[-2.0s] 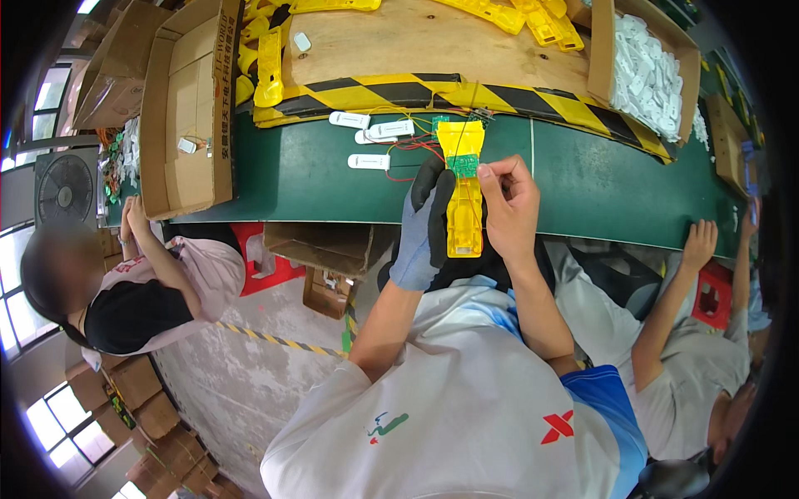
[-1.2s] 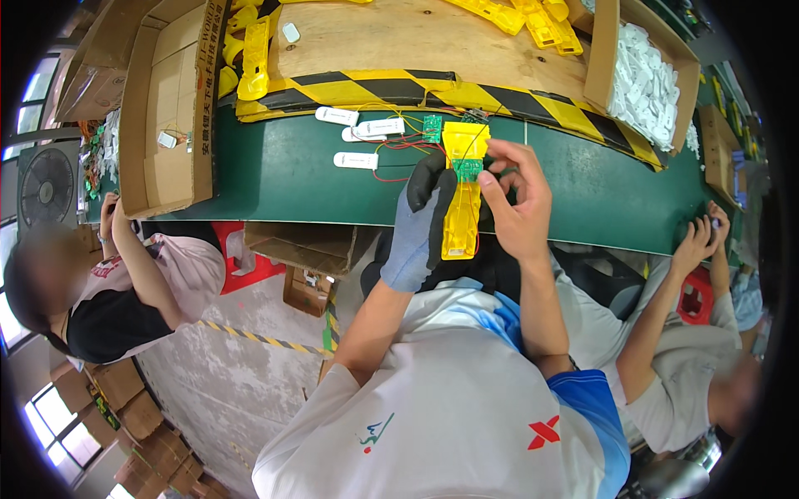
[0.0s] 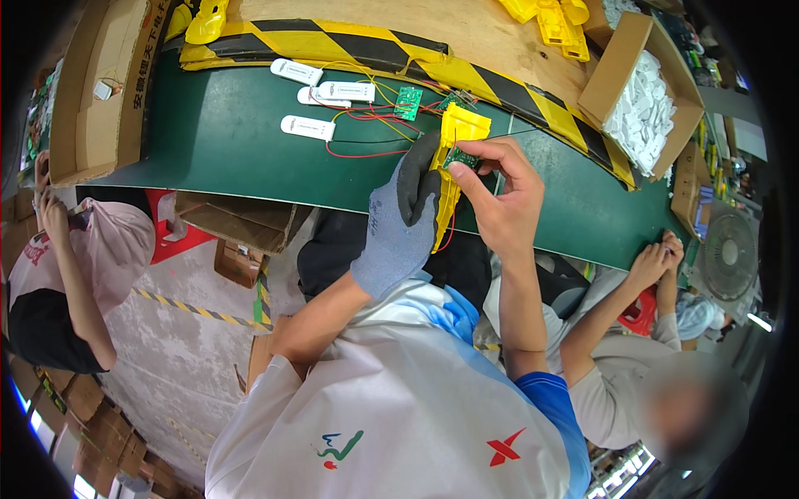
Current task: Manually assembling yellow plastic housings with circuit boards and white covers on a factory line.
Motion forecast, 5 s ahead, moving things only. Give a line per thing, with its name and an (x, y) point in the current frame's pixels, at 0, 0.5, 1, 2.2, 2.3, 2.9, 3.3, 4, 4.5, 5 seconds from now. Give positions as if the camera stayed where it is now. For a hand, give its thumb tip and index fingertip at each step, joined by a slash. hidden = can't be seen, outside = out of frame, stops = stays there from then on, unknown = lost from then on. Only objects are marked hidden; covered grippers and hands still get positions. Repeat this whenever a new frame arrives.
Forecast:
yellow plastic housing: (452, 177) (456, 176) (455, 177) (453, 184) (455, 185) (449, 182) (426, 180) (437, 182) (452, 183) (454, 190)
green circuit board with wires: (462, 158) (457, 158) (459, 157) (458, 162) (459, 163) (453, 164) (427, 165) (440, 162) (459, 161) (459, 170)
small white plastic cover: hidden hidden hidden hidden hidden hidden hidden hidden (528, 196) (530, 179)
left hand: (429, 179)/(430, 139) (435, 177)/(434, 139) (433, 176)/(434, 137) (443, 174)/(431, 157) (445, 174)/(433, 157) (458, 173)/(453, 162) (435, 171)/(430, 150) (449, 163)/(447, 156) (455, 158)/(460, 156) (452, 172)/(456, 149)
right hand: (454, 169)/(462, 148) (463, 167)/(466, 146) (463, 162)/(467, 143) (469, 176)/(484, 140) (471, 177)/(484, 142) (473, 179)/(470, 158) (457, 182)/(455, 170) (649, 125)/(652, 128) (528, 201)/(507, 209) (544, 171)/(518, 155)

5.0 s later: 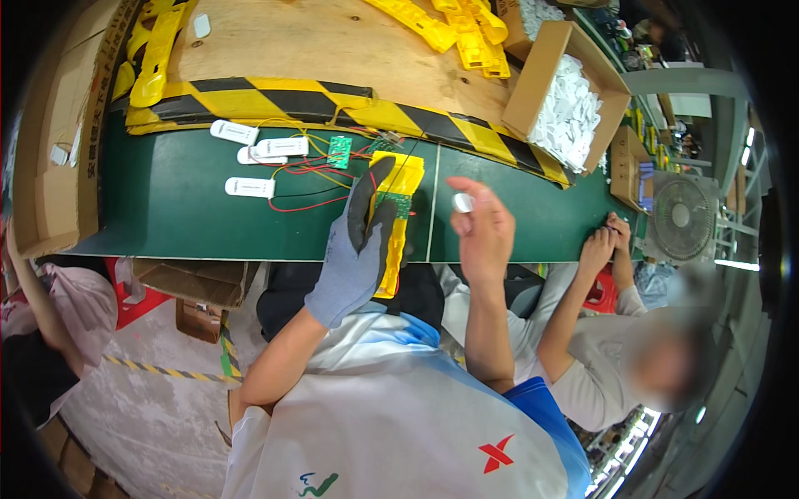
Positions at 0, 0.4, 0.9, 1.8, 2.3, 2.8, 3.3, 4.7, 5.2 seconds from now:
yellow plastic housing: (393, 225) (391, 222) (393, 221) (409, 230) (408, 230) (413, 226) (415, 227) (412, 217) (408, 220)
green circuit board with wires: (396, 206) (399, 206) (403, 210) (405, 206) (404, 210) (410, 210) stops
small white plastic cover: (463, 202) (422, 224) (423, 228) (427, 229) (423, 227) (419, 224) (416, 214) stops
left hand: (389, 209)/(391, 186) (388, 215)/(393, 193) (393, 219)/(396, 201) (391, 204)/(394, 186) (389, 215)/(395, 191) (394, 218)/(400, 193) (398, 221)/(402, 196) (388, 221)/(394, 200) (398, 224)/(400, 201)
right hand: (476, 192)/(449, 181) (413, 225)/(413, 216) (411, 227)/(412, 226) (421, 230)/(422, 227) (408, 224)/(411, 199) (420, 234)/(416, 200) (415, 235)/(414, 196) (412, 228)/(411, 198) (409, 236)/(411, 206)

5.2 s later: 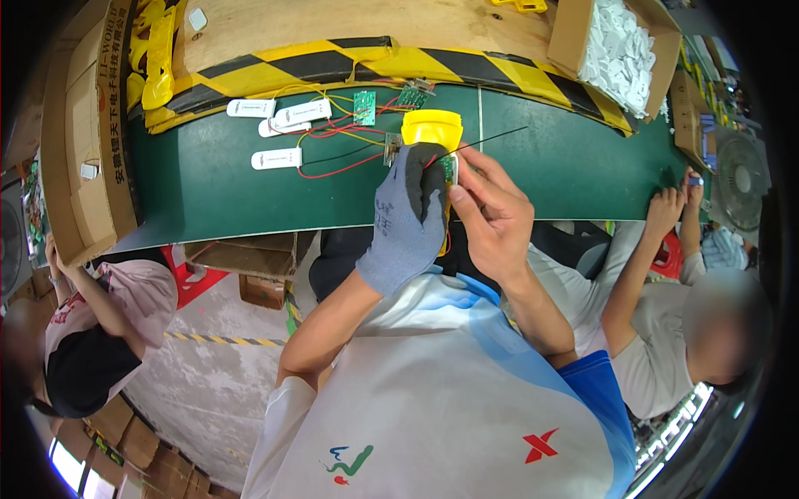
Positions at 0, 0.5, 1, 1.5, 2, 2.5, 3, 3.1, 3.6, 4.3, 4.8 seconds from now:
yellow plastic housing: (436, 178) (441, 169) (415, 156) (437, 181) (743, 264) hidden hidden hidden hidden hidden hidden
green circuit board with wires: (447, 167) (454, 164) (424, 152) (443, 169) (632, 156) (661, 172) hidden hidden hidden hidden hidden
small white plastic cover: (454, 168) (464, 166) (435, 149) (440, 164) hidden hidden hidden hidden hidden hidden hidden
yellow plastic housing: (159, 61) (159, 61) (159, 61) (159, 61) (159, 61) (160, 75) (330, 278) (373, 296) (442, 199) (433, 171) (354, 148)
green circuit board with wired white battery: (413, 96) (413, 96) (413, 96) (413, 96) (413, 96) (413, 96) (412, 97) (404, 94) (549, 119) (438, 79) (550, 73)
left hand: (439, 182)/(438, 156) (456, 183)/(448, 149) (417, 168)/(352, 120) (429, 199)/(401, 120) (469, 130)/(417, 45) (179, 104)/(138, 95) (291, 248)/(318, 215) (360, 263)/(374, 231) (429, 147)/(453, 110) (470, 142)/(466, 134) (324, 98)/(316, 87)
right hand: (452, 194)/(450, 161) (465, 185)/(463, 154) (438, 205)/(456, 129) (431, 239)/(459, 192) (608, 181)/(616, 179) (622, 155)/(644, 150) (419, 108)/(425, 81) (407, 105)/(414, 76) (533, 129)/(542, 103) (461, 99)/(451, 90) (561, 80)/(548, 75)

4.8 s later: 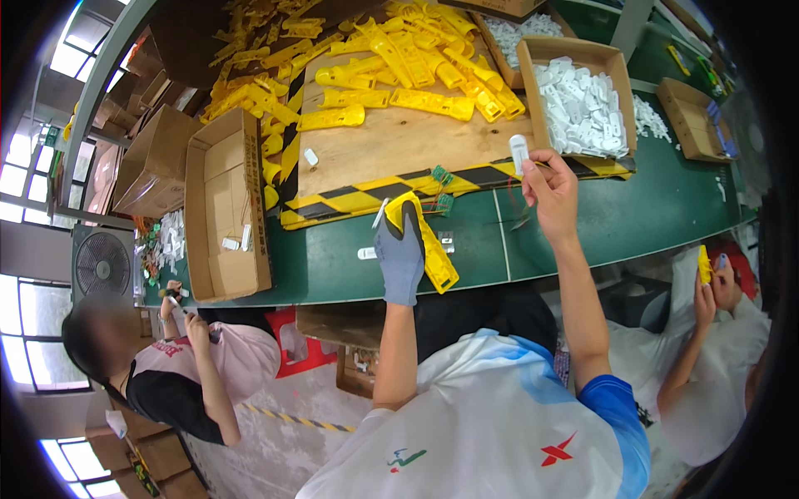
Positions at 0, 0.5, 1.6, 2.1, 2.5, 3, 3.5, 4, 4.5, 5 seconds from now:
yellow plastic housing: (423, 243) (386, 262) (406, 250) (416, 250) (376, 235) (341, 220) (399, 229) (427, 254) (432, 253) (440, 254)
green circuit board with wired white battery: (519, 162) (469, 244) (454, 233) (469, 249) (482, 263) (461, 281) (469, 261) (450, 252) (449, 237) (443, 238)
left hand: (399, 211)/(395, 205) (371, 272)/(373, 250) (347, 249)/(379, 232) (409, 251)/(417, 220) (424, 250)/(397, 214) (351, 209)/(370, 188) (404, 241)/(379, 213) (439, 254)/(437, 241) (409, 245)/(434, 240) (427, 242)/(444, 245)
right hand: (527, 164)/(522, 163) (471, 261)/(481, 249) (455, 263)/(448, 225) (471, 257)/(452, 246) (501, 244)/(499, 221) (467, 304)/(463, 285) (472, 254)/(475, 237) (457, 244)/(452, 246) (461, 240)/(456, 235) (455, 235)/(452, 233)

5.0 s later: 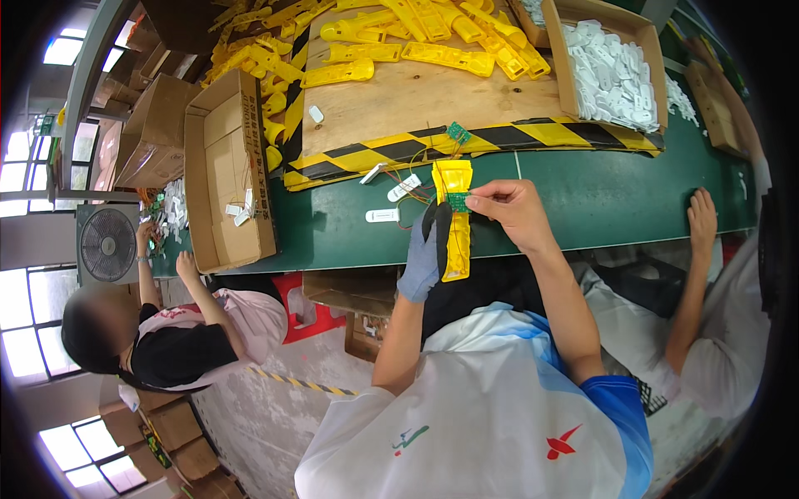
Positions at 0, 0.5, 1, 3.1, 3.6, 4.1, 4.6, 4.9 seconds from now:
yellow plastic housing: (454, 220) (459, 216) (459, 216) (469, 210) (461, 217) (468, 217) stops
small white plastic cover: hidden hidden hidden (524, 178) (497, 204) (501, 203) (498, 205) (502, 209)
left hand: (440, 206)/(459, 210) (446, 208)/(458, 207) (448, 214)/(458, 207) (465, 193)/(483, 191) (465, 201)/(475, 202) (473, 208)/(480, 202) (471, 207)/(462, 185) (474, 208)/(470, 193)
right hand: (471, 200)/(468, 197) (475, 197)/(475, 206) (472, 193)/(475, 203) (546, 164)/(535, 159) (487, 206)/(486, 202) (488, 207)/(490, 198) (493, 211)/(494, 211) (493, 210)/(497, 211)

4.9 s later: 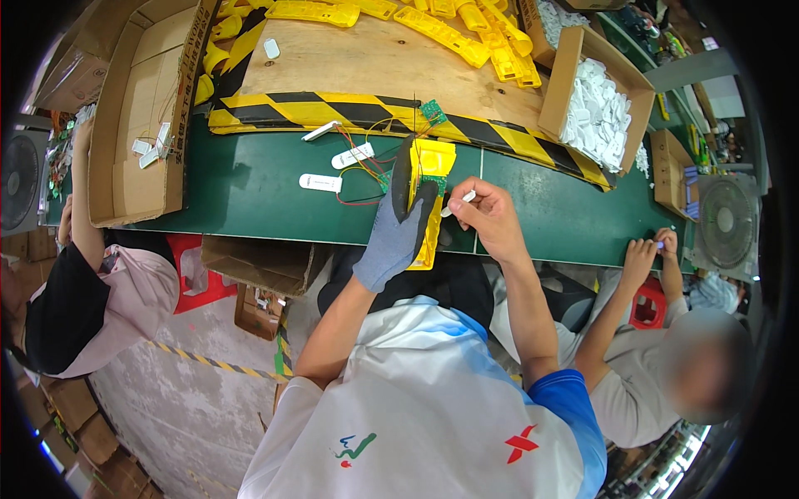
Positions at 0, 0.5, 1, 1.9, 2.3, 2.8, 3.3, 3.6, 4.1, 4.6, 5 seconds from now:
yellow plastic housing: (428, 203) (437, 207) (429, 205) (567, 219) (621, 237) (621, 237) hidden hidden hidden hidden hidden
green circuit board with wired white battery: (434, 186) (442, 192) (440, 191) (573, 215) (628, 224) (628, 224) hidden hidden hidden hidden hidden
small white plastic cover: (458, 203) (452, 192) (445, 194) hidden hidden hidden hidden hidden hidden hidden hidden
yellow plastic housing: (442, 35) (442, 35) (442, 35) (442, 35) (442, 35) (442, 35) (400, 7) (361, 105) (388, 169) (358, 118) (336, 114)
green circuit board with wired white battery: (389, 177) (389, 177) (389, 177) (389, 177) (338, 146) (510, 182) (493, 178) (446, 155) (437, 163) (481, 219) (465, 220)
left hand: (428, 195)/(422, 178) (433, 206)/(427, 168) (427, 204)/(425, 180) (402, 248)/(404, 191) (333, 165)/(329, 139) (440, 60)/(462, 17) (436, 32)/(433, 14) (444, 131)/(413, 75) (431, 168)/(445, 123) (402, 120)/(376, 89) (368, 125)/(343, 98)
right hand: (450, 202)/(451, 204) (447, 208)/(450, 184) (441, 212)/(441, 183) (557, 246)/(578, 215) (571, 215)/(606, 192) (522, 195)/(522, 180) (516, 200)/(518, 179) (474, 173)/(472, 155) (453, 196)/(455, 148) (462, 211)/(467, 218) (473, 245)/(475, 223)

